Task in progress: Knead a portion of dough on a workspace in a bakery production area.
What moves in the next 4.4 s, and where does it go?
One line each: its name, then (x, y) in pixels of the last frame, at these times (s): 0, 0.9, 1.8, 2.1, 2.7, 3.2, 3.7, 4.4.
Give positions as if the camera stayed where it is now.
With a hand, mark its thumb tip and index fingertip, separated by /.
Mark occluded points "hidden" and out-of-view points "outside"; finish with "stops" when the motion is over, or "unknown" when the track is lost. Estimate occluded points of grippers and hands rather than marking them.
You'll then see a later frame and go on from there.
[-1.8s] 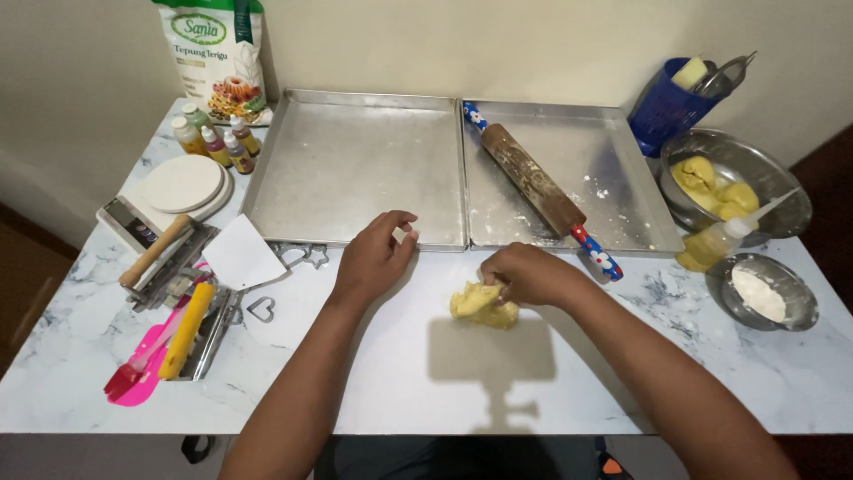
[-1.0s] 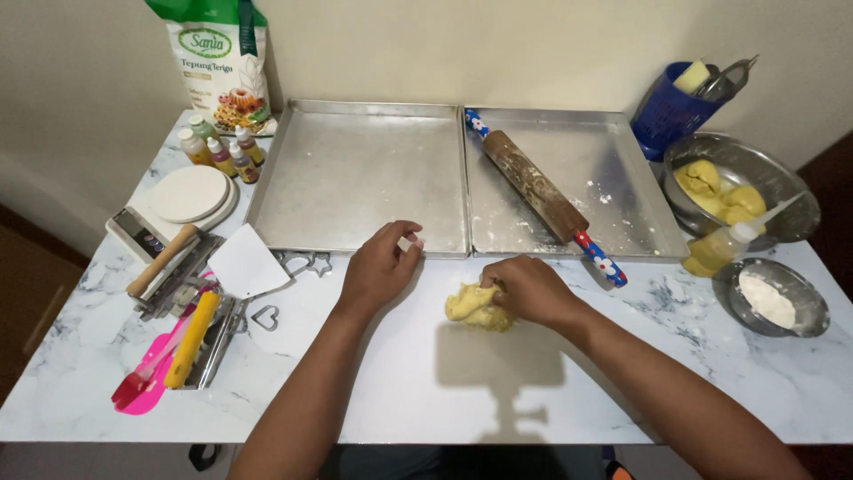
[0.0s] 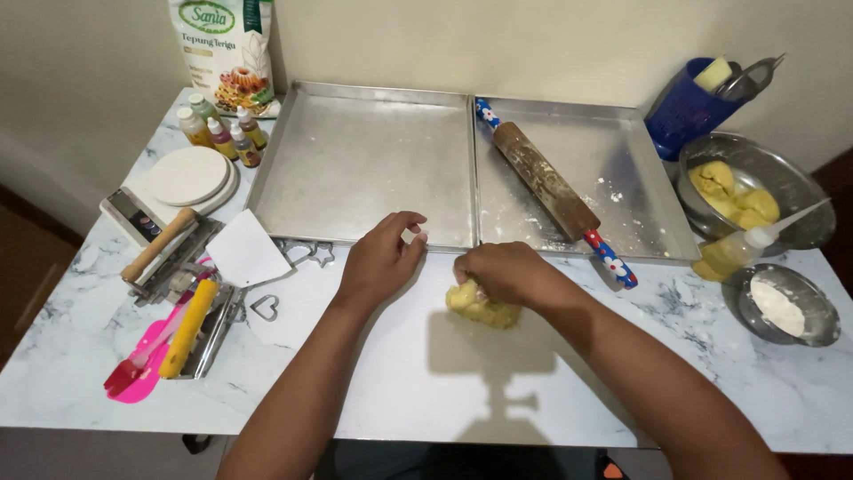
lump of yellow dough: (481, 304) (469, 294) (469, 298) (462, 298) (467, 294) (466, 302) (488, 284) (544, 298)
left hand: (424, 238)/(422, 223) (424, 237)/(421, 220) (418, 234)/(415, 218) (414, 227)/(410, 209) stops
right hand: (476, 284)/(466, 282) (449, 257)/(462, 271) (454, 278)/(445, 273) (449, 268)/(448, 276) (467, 275)/(439, 269) (449, 301)/(437, 284) (477, 302)/(459, 265) (573, 307)/(564, 276)

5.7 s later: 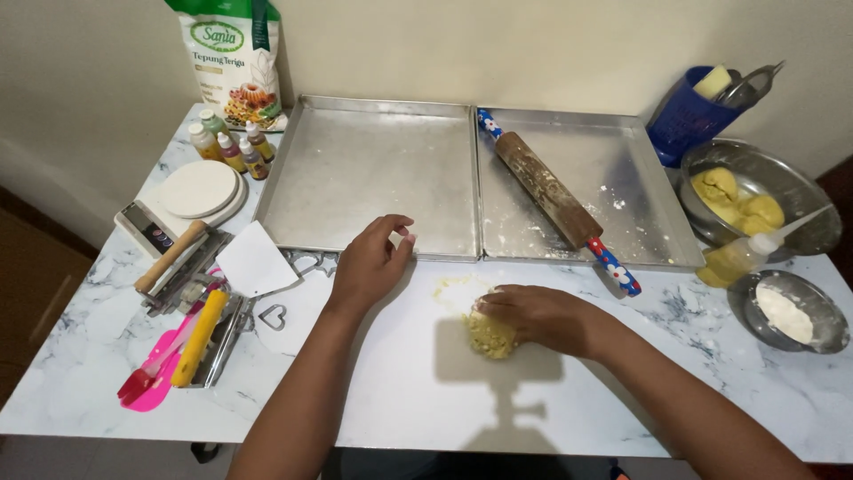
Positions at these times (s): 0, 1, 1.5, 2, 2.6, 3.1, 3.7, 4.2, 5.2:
lump of yellow dough: (492, 332) (460, 319) (465, 319) (465, 323) (465, 327) (483, 314) (535, 302) (531, 310) (523, 317)
right hand: (515, 330)/(476, 301) (478, 317)/(466, 305) (494, 320)/(472, 309) (472, 333)/(449, 305) (473, 329)/(454, 317) (492, 320)/(463, 306) (555, 315)/(544, 283) (561, 324)/(556, 296) (552, 332)/(519, 294)

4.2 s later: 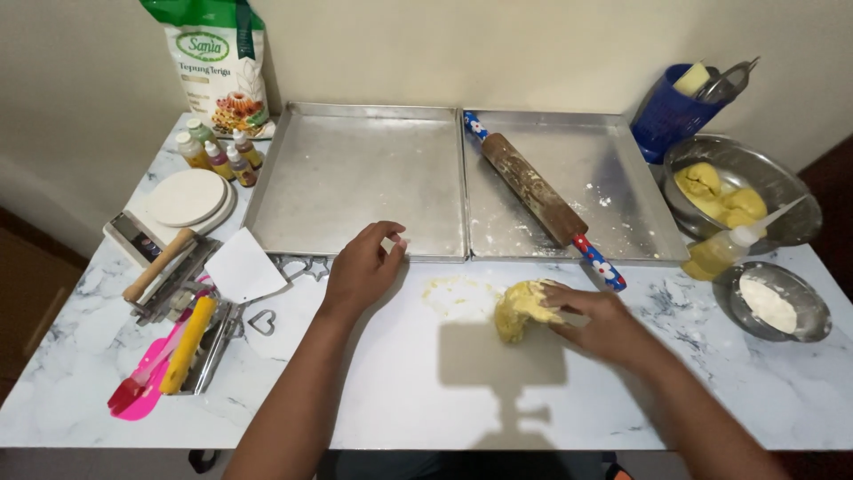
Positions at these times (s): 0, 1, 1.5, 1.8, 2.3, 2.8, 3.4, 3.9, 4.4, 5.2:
lump of yellow dough: (522, 308) (515, 315) (511, 317) (507, 315) (504, 314) (507, 314) (504, 315) (504, 314) (503, 313) (494, 311)
left hand: (404, 244)/(401, 231) (405, 243)/(400, 230) (408, 246)/(405, 233) (412, 248)/(409, 235) (412, 251)/(409, 238) (434, 286)/(444, 273) (441, 288)/(455, 271) (441, 291)/(456, 269) (437, 284)/(455, 260) (400, 257)/(417, 223)
right hand: (552, 321)/(547, 293) (544, 329)/(511, 293) (532, 330)/(522, 307) (527, 322)/(524, 302) (527, 311)/(515, 299) (531, 306)/(511, 282) (524, 288)/(514, 280) (522, 287)/(514, 281) (510, 324)/(499, 290) (511, 319)/(499, 298)

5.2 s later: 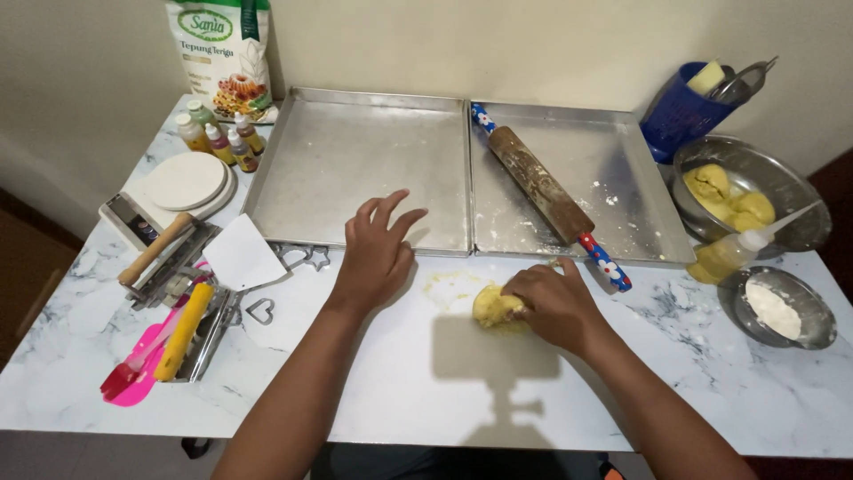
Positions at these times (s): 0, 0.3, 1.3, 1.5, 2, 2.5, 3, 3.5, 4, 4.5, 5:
lump of yellow dough: (498, 307) (495, 305) (497, 310) (503, 305) (466, 281) (513, 313) (505, 309) (489, 312) (462, 309) stops
left hand: (405, 249)/(423, 215) (401, 248)/(419, 213) (410, 234)/(417, 209) (410, 233)/(417, 209) (401, 224)/(410, 204) (407, 229)/(412, 209) (411, 231)/(414, 212) (414, 236)/(418, 213) (415, 237)/(420, 216) (419, 245)/(423, 220) (424, 256)/(424, 226)
right hand: (516, 315)/(504, 294) (521, 309)/(506, 298) (514, 318)/(481, 300) (522, 307)/(487, 298) (474, 283)/(461, 246) (547, 337)/(517, 291) (536, 335)/(516, 292) (522, 336)/(496, 310) (489, 319)/(475, 289) (562, 318)/(543, 294) (772, 293)/(758, 272)

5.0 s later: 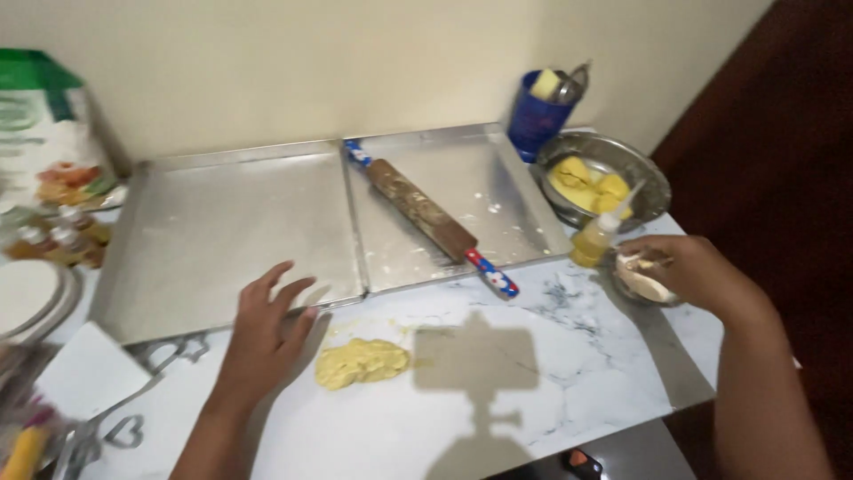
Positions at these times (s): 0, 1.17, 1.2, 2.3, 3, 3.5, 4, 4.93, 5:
lump of yellow dough: (361, 363) (361, 363) (361, 363) (361, 363) (361, 363) (361, 363) (355, 369) (382, 336) (386, 338)
left hand: (314, 312)/(310, 281) (311, 307)/(305, 281) (311, 307)/(305, 281) (293, 295)/(289, 267) stops
right hand: (634, 270)/(621, 253) (650, 273)/(634, 262) (653, 270)/(636, 260) (357, 353)/(343, 358) (385, 341)/(365, 336) (388, 350)/(366, 344) (355, 387)/(326, 367) (402, 343)/(374, 307) (409, 341)/(380, 308)

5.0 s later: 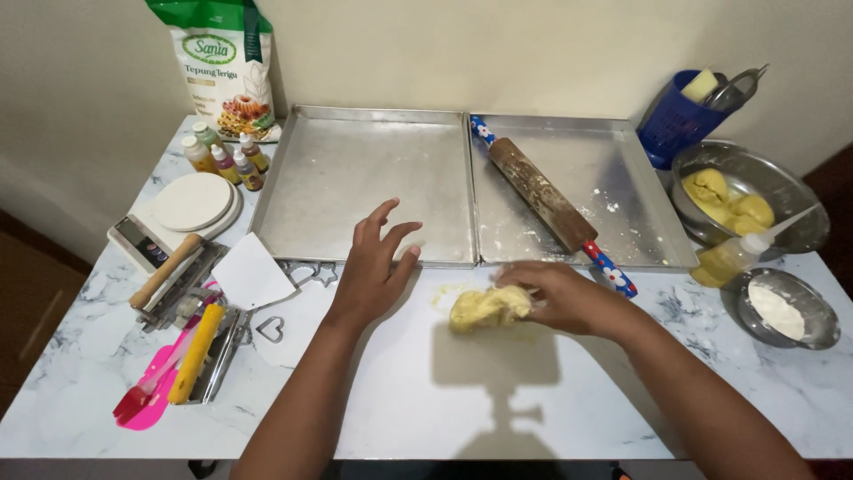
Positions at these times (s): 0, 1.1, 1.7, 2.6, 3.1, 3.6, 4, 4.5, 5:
lump of yellow dough: (489, 308) (487, 302) (520, 311) (515, 321) (515, 318) (504, 317) (500, 316) (490, 319) (501, 317)
right hand: (511, 317)/(487, 280) (494, 313)/(472, 283) (531, 327)/(517, 291) (533, 339)/(517, 303) (545, 316)/(526, 309) (522, 314)/(471, 293) (509, 305)/(488, 300) (485, 298)/(480, 298) (503, 302)/(481, 295)

